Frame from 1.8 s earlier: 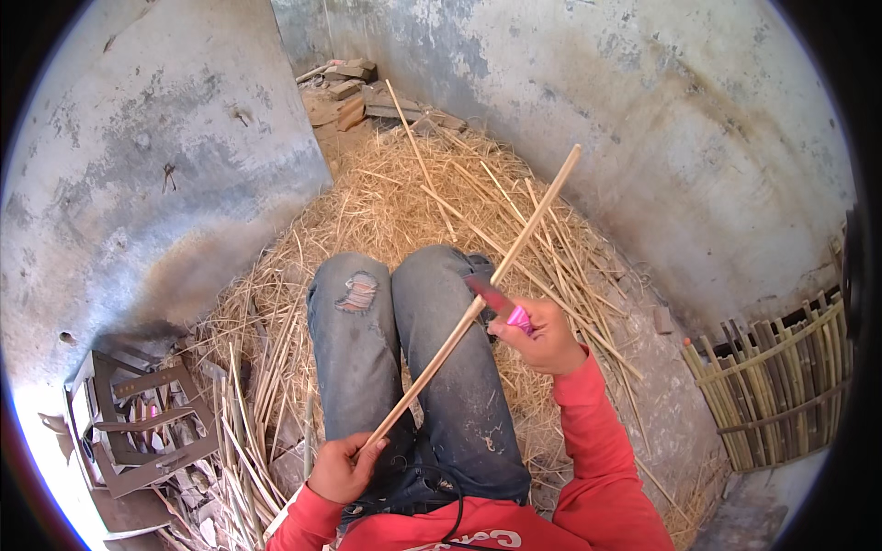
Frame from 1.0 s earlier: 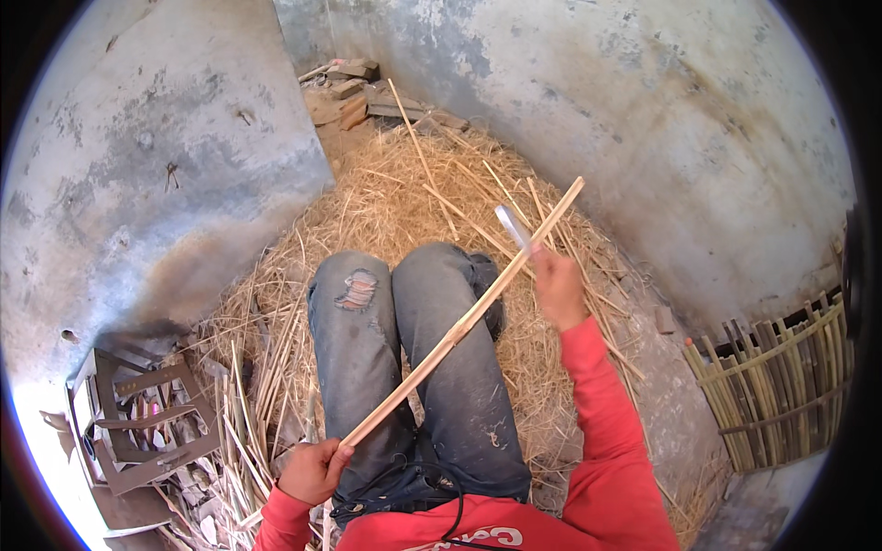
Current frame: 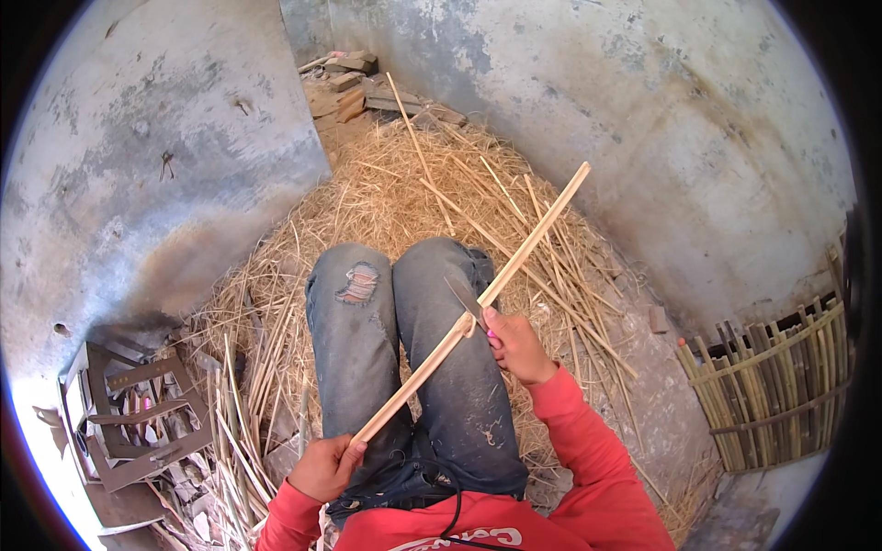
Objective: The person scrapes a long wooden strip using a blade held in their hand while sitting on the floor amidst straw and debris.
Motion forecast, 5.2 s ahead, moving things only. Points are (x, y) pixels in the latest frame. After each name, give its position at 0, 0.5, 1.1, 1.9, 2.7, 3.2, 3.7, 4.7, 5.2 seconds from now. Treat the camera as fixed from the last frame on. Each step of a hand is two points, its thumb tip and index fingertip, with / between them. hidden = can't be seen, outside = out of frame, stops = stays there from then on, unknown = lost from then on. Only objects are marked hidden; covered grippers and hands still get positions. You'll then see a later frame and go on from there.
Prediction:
long bamboo strip: (449, 340) (449, 342) (446, 342) (437, 350) (447, 349) (450, 345) (442, 347) (450, 361) (438, 332)
knife with pink handle: (475, 311) (499, 291) (478, 356) (585, 220) (469, 327) (503, 304) (465, 323) (534, 267) (547, 293)
left hand: (362, 444)/(355, 465) (360, 440)/(346, 456) (366, 441)/(357, 458) (320, 444)/(316, 428) (337, 443)/(332, 430) (337, 442)/(332, 430) (336, 439)/(330, 431) (370, 434)/(360, 438) (349, 430)/(343, 419)
right hand: (491, 305)/(499, 346) (483, 318)/(493, 310) (493, 329)/(491, 324) (587, 219)/(580, 243) (489, 329)/(482, 349) (488, 323)/(500, 304) (486, 334)/(499, 320) (514, 310)/(524, 322) (556, 305)/(548, 331)

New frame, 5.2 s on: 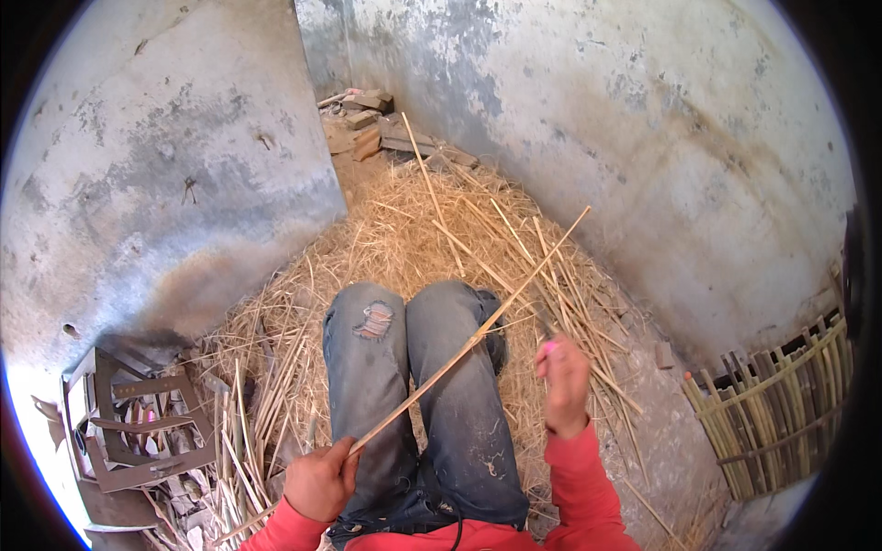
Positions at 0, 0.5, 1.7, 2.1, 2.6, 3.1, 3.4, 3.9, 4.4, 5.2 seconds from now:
long bamboo strip: (444, 369) (442, 374) (447, 367) (438, 373) (441, 374) (439, 376) (438, 374) (436, 375) (426, 378) (407, 390)
knife with pink handle: (546, 333) (502, 350) (522, 283) (510, 314) (474, 329) (491, 344) (461, 343) (537, 272) (501, 306) (545, 257)
left hand: (357, 457)/(351, 447) (358, 457)/(353, 447) (360, 449)/(350, 452) (356, 448)/(347, 452) (357, 456)/(351, 453) (347, 465)/(340, 471) (350, 467)/(341, 478) (345, 470)/(336, 483) (323, 478)/(314, 491) (304, 480)/(295, 496)
right hand: (554, 344)/(547, 369) (496, 349)/(511, 370) (519, 311)/(525, 334) (489, 332)/(501, 321) (482, 343)/(506, 356) (493, 344)/(511, 358) (475, 353)/(498, 364) (525, 296)/(535, 320) (521, 295)/(535, 314) (554, 264)/(554, 286)

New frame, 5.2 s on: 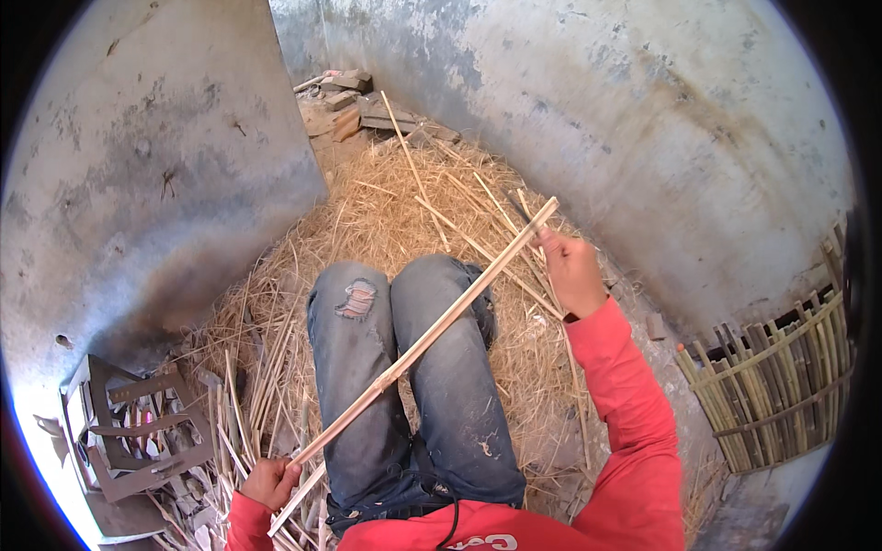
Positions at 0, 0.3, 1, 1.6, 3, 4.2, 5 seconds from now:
long bamboo strip: (397, 369) (397, 371) (402, 371) (409, 366) (429, 350) stops
knife with pink handle: (532, 226) (519, 225) (524, 229) (459, 300) (484, 280) (469, 310) (504, 257)
left hand: (299, 467)/(292, 484) (300, 466)/(289, 482) (311, 468)/(301, 489) (327, 467)/(316, 492) (350, 451)/(338, 480) (355, 450)/(341, 474) (358, 447)/(345, 475)
right hand: (542, 234)/(543, 257) (536, 240)/(532, 256) (535, 249)/(525, 262) (490, 297)/(487, 300) (500, 297)/(503, 320) (466, 327)/(476, 325) (489, 292)/(502, 268)

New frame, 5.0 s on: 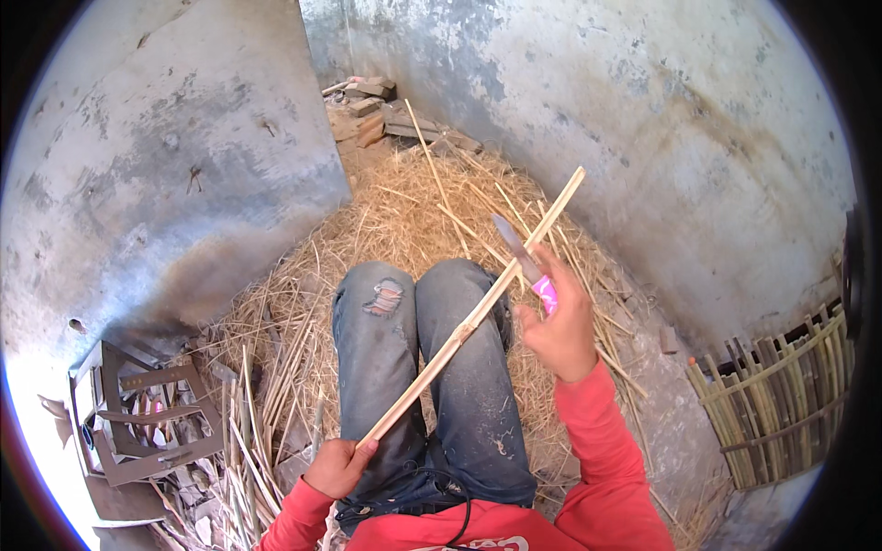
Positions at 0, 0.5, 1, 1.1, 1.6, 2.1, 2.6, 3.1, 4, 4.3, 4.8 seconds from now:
long bamboo strip: (449, 349) (448, 350) (450, 350) (450, 352) (452, 350) (448, 345) (448, 349) (434, 367) stops
knife with pink handle: (526, 262) (468, 315) (472, 314) (500, 276) (542, 241) (529, 239) (467, 318) (590, 213) (554, 248) (472, 329) (542, 248)
left hand: (374, 443)/(359, 470) (374, 443)/(357, 470) (374, 439)/(356, 459) (374, 440)/(356, 459) (369, 437)/(352, 456) (369, 440)/(351, 461) (367, 440)/(349, 464) (322, 453)/(319, 443) (317, 452)/(315, 427) (324, 456)/(322, 431) (330, 453)/(326, 447)
right hand: (511, 294)/(524, 271) (499, 305)/(498, 323) (503, 305)/(506, 324) (507, 301)/(510, 325) (549, 258)/(541, 277) (543, 254)/(541, 277) (484, 329)/(490, 347) (598, 225)/(592, 245) (563, 260)/(560, 277) (493, 334)/(496, 349) (555, 262)/(549, 275)

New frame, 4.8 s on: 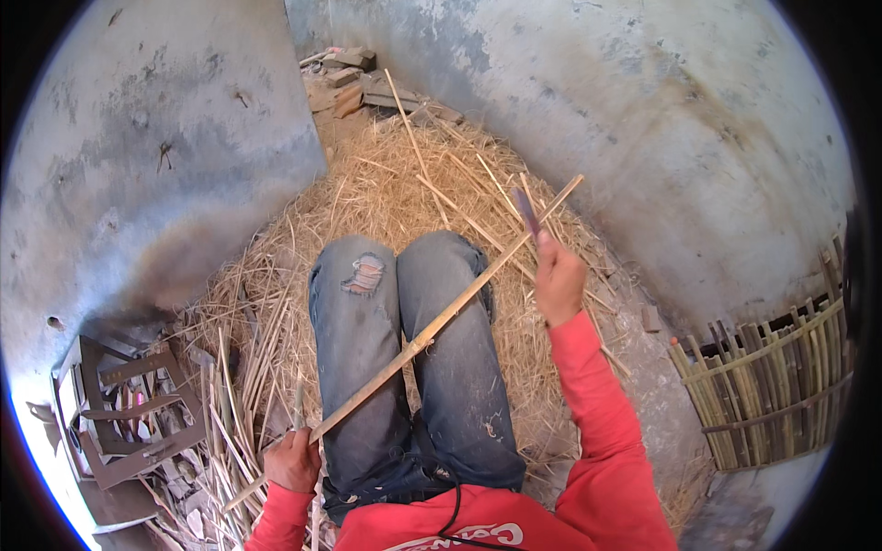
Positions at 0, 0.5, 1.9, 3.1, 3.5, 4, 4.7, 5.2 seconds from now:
long bamboo strip: (418, 343) (425, 334) (428, 328) (430, 322) (431, 322) (427, 322) (426, 321) (420, 325)
knife with pink handle: (531, 220) (549, 212) (487, 255) (450, 300) (489, 265) (439, 326) (590, 211) (544, 199)
left hand: (312, 440)/(308, 434) (319, 429)/(317, 410) (326, 426)/(319, 404) (337, 420)/(322, 436) (335, 420)/(319, 433) (339, 419)/(322, 433) (339, 426)/(323, 458) (331, 426)/(317, 456)
right hand: (544, 236)/(536, 249) (553, 234)/(542, 252) (508, 269)/(506, 285) (473, 309)/(480, 333) (485, 295)/(489, 295) (455, 317)/(456, 305) (568, 229)/(588, 230) (549, 208)/(549, 234)

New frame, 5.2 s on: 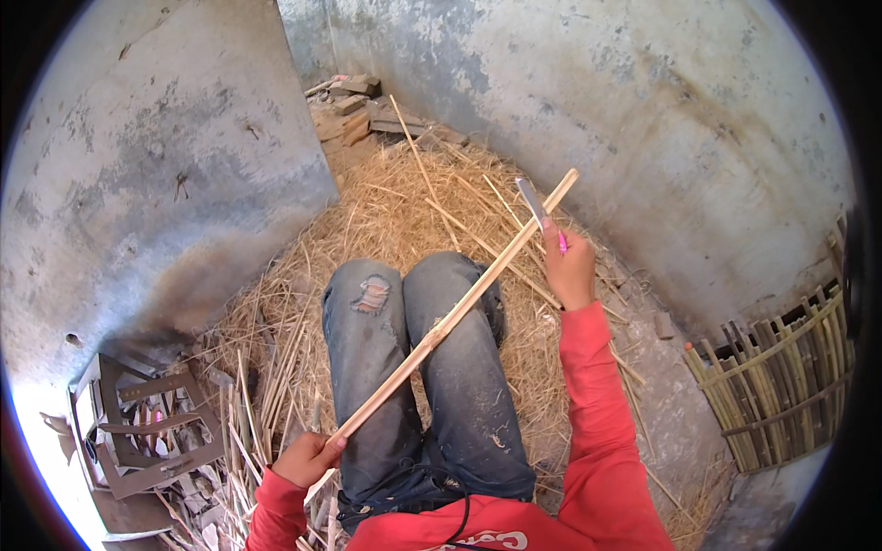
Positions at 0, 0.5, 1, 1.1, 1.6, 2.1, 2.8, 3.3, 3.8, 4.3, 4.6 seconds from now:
long bamboo strip: (429, 343) (429, 343) (429, 343) (430, 344) (431, 351) (434, 349) (433, 355) (439, 349) (438, 348) (420, 363) (416, 365)
knife with pink handle: (542, 216) (450, 311) (481, 276) (473, 289) (450, 326) (447, 326) (438, 340) (532, 239) (491, 274) (549, 234) (569, 213)
left hand: (345, 439)/(331, 469) (346, 443)/(334, 471) (347, 441)/(335, 467) (347, 442)/(335, 467) (358, 447)/(345, 478) (358, 443)/(345, 473) (362, 444)/(348, 476) (349, 451)/(344, 476) (353, 445)/(349, 462) (331, 448)/(319, 462) (327, 446)/(313, 461)
right hand: (546, 225)/(549, 249) (470, 314)/(486, 333) (495, 283)/(508, 304) (484, 300)/(498, 320) (465, 334)/(482, 351) (459, 332)/(463, 311) (457, 333)/(448, 325) (525, 262)/(545, 261) (485, 294)/(511, 297) (559, 245)/(556, 222) (575, 226)/(573, 201)

